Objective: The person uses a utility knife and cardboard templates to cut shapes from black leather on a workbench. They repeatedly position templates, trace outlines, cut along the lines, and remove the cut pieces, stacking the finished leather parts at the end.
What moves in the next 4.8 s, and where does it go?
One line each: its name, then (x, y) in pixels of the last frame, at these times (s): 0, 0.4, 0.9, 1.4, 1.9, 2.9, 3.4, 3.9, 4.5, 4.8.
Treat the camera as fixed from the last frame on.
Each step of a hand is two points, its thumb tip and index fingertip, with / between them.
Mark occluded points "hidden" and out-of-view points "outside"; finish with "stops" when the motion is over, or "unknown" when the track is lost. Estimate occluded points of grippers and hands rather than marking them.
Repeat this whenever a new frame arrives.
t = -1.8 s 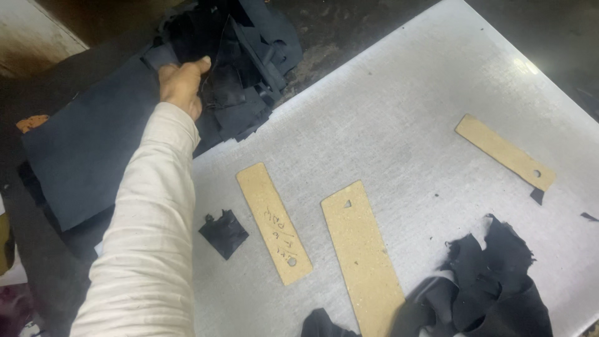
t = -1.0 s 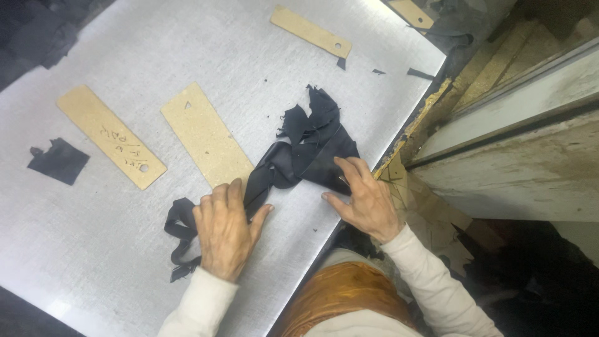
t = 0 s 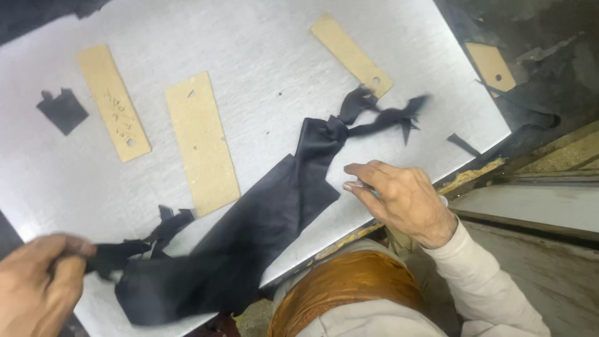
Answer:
long ragged black leather piece: (248, 234) (247, 224) (255, 234) (310, 247) (313, 218) (260, 180) (262, 173) (253, 192) (248, 202) (250, 217)
teal utility knife: (369, 188) (366, 194) (363, 200) (422, 225) (439, 191) (353, 164) (355, 168) (345, 192) (348, 195) (366, 202)
left hand: (70, 258)/(82, 244) (222, 275)/(188, 268) (231, 276)/(215, 279) (267, 289)/(265, 258) (217, 234)/(177, 214) (146, 177)/(127, 169) (239, 198)/(226, 213) (200, 213)/(187, 195) (188, 203)/(179, 193) (212, 240)/(159, 240)
right hand: (350, 187)/(348, 168) (332, 186)/(344, 170) (338, 201)/(338, 190) (387, 222)/(382, 209) (402, 180)/(399, 165) (335, 158)/(331, 151) (332, 165)/(330, 156) (323, 192)/(320, 187) (329, 194)/(328, 191) (350, 200)/(348, 190)

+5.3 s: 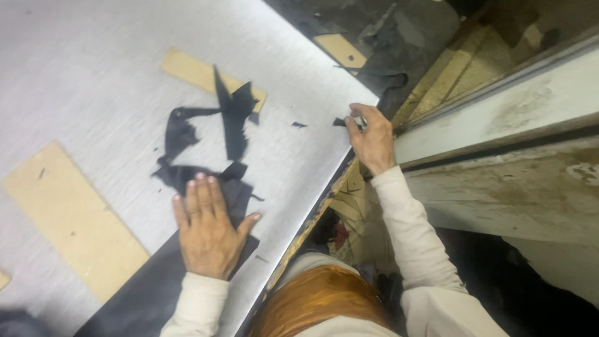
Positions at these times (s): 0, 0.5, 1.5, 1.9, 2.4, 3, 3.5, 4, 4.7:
long ragged black leather piece: (159, 286) (173, 269) outside outside outside outside outside outside outside
teal utility knife: (360, 124) (351, 58) (282, 245) (284, 234) (286, 220) (295, 240) (261, 220) (222, 190) (268, 266)
short cardboard template with hole: (340, 51) (331, 58) (217, 227) (214, 219) (203, 233) (217, 219) (216, 217) (212, 222) (208, 226)
left hand: (260, 215)/(210, 179) (258, 222)/(201, 193) (231, 255)/(212, 232) (242, 259)/(217, 226) (235, 264)/(212, 231) (235, 253)/(219, 223) (234, 251)/(217, 220) (235, 255)/(216, 218) (237, 256)/(210, 211)
right hand: (350, 120)/(353, 106) (338, 69)/(350, 56) (249, 234)/(250, 228) (246, 230)/(259, 226) (269, 223)/(274, 214) (292, 247)/(290, 233) (255, 226)/(255, 210) (225, 199)/(226, 181) (273, 273)/(267, 257)

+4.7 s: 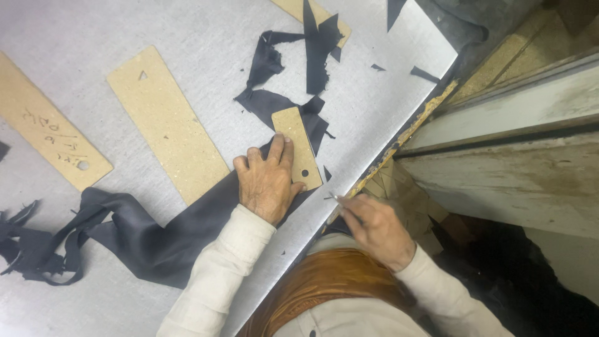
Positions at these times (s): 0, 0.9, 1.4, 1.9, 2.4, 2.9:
long ragged black leather piece: (183, 239) (209, 225) (232, 221) stops
teal utility knife: (339, 200) (333, 104) (315, 153) (297, 203) (358, 183) (384, 160)
short cardboard template with hole: (297, 148) (294, 157) (296, 164) (298, 171) (305, 179) (304, 141)
left hand: (303, 189)/(286, 140) (289, 175)/(289, 147) (306, 122)/(308, 117) (303, 129)/(308, 117) (300, 134)/(291, 114) (346, 192)/(317, 144)
right hand: (343, 208)/(340, 192) (342, 109)/(337, 103) (263, 153)/(268, 136) (302, 212)/(297, 194) (314, 202)/(302, 192) (367, 162)/(370, 146)

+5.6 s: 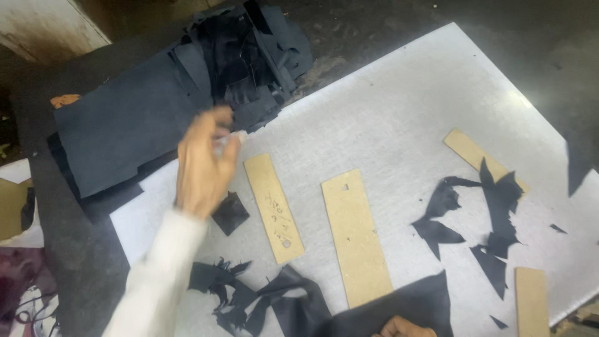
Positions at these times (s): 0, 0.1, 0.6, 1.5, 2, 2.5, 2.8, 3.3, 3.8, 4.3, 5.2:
long ragged black leather piece: (360, 320) (360, 320) (360, 320) outside outside outside outside stops
teal utility knife: hidden (389, 329) outside outside outside outside (443, 298) outside outside outside outside
cardboard template with handwriting: (273, 208) (273, 208) (273, 208) (273, 208) (273, 208) (273, 208) (273, 208) (276, 219) (371, 315) (389, 335) outside
wide cardboard template with triangular hole: (356, 239) (356, 239) (356, 239) (356, 239) (356, 239) (356, 239) (368, 237) (407, 250) stops
left hand: (237, 137)/(229, 113) (303, 242)/(305, 208) outside outside outside outside outside (311, 269)/(281, 273) outside/(335, 332) outside outside
right hand: (372, 327)/(388, 336) (374, 331)/outside outside/(477, 319) outside outside outside/(425, 314) (379, 305)/(376, 269) outside outside outside/(454, 326) outside/(512, 331)

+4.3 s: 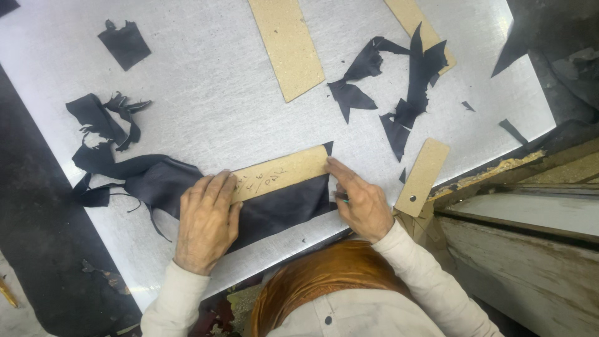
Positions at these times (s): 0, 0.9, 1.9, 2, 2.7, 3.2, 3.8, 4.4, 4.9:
long ragged black leather piece: (262, 213) (262, 213) (262, 213) (262, 213) (262, 213) (262, 213) (262, 213) (262, 213) (244, 217)
teal utility knife: (341, 195) (375, 181) (288, 198) (347, 175) (317, 154) hidden hidden (342, 197) (324, 160)
cardboard template with handwriting: (271, 175) (264, 179) (272, 177) (277, 175) (271, 174) (279, 179) (287, 169) (270, 172) (207, 119)
left hand: (240, 203)/(232, 174) (227, 208)/(220, 179) (247, 197)/(279, 166) (249, 190)/(281, 165) (244, 179)/(277, 159) (260, 171)/(290, 156) (254, 185)/(288, 154) (250, 198)/(250, 155) (264, 218)/(206, 184)
right hand: (340, 193)/(328, 163) (377, 193)/(377, 167) (248, 218)/(245, 213) (301, 191)/(298, 187) (329, 167)/(325, 153) (225, 227)/(225, 215) (236, 231)/(229, 214) (325, 190)/(338, 174) (310, 173)/(320, 157)

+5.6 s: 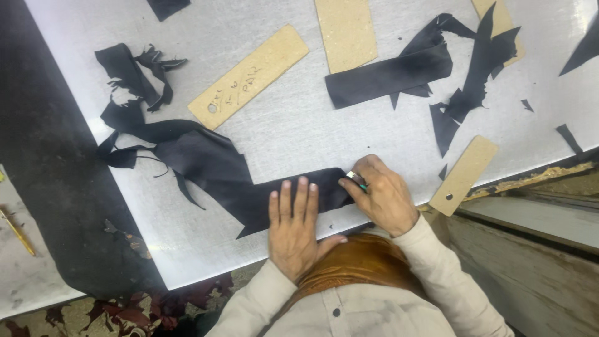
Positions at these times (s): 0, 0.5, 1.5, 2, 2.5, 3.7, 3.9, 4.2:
long ragged black leather piece: (248, 197) (258, 186) (224, 155) stops
teal utility knife: (358, 182) (398, 226) (383, 202) (380, 210) (422, 194) (382, 151) (365, 158) hidden
cardboard template with handwriting: (248, 77) (248, 66) (306, 172) (304, 184) (311, 187) (300, 190) (304, 185) (308, 171)
left hand: (346, 239)/(309, 186) (234, 113)/(194, 74) (273, 198)/(247, 176) (268, 221)/(254, 205) (283, 226)/(264, 209) (336, 242)/(314, 193) (312, 207)/(334, 172) (313, 190)/(341, 156)
right hand: (343, 182)/(353, 174) (326, 208)/(333, 173) (372, 191)/(375, 167) (375, 208)/(365, 179) (411, 191)/(417, 170) (396, 163)/(391, 148) (372, 173)/(374, 158) (378, 186)/(379, 172)

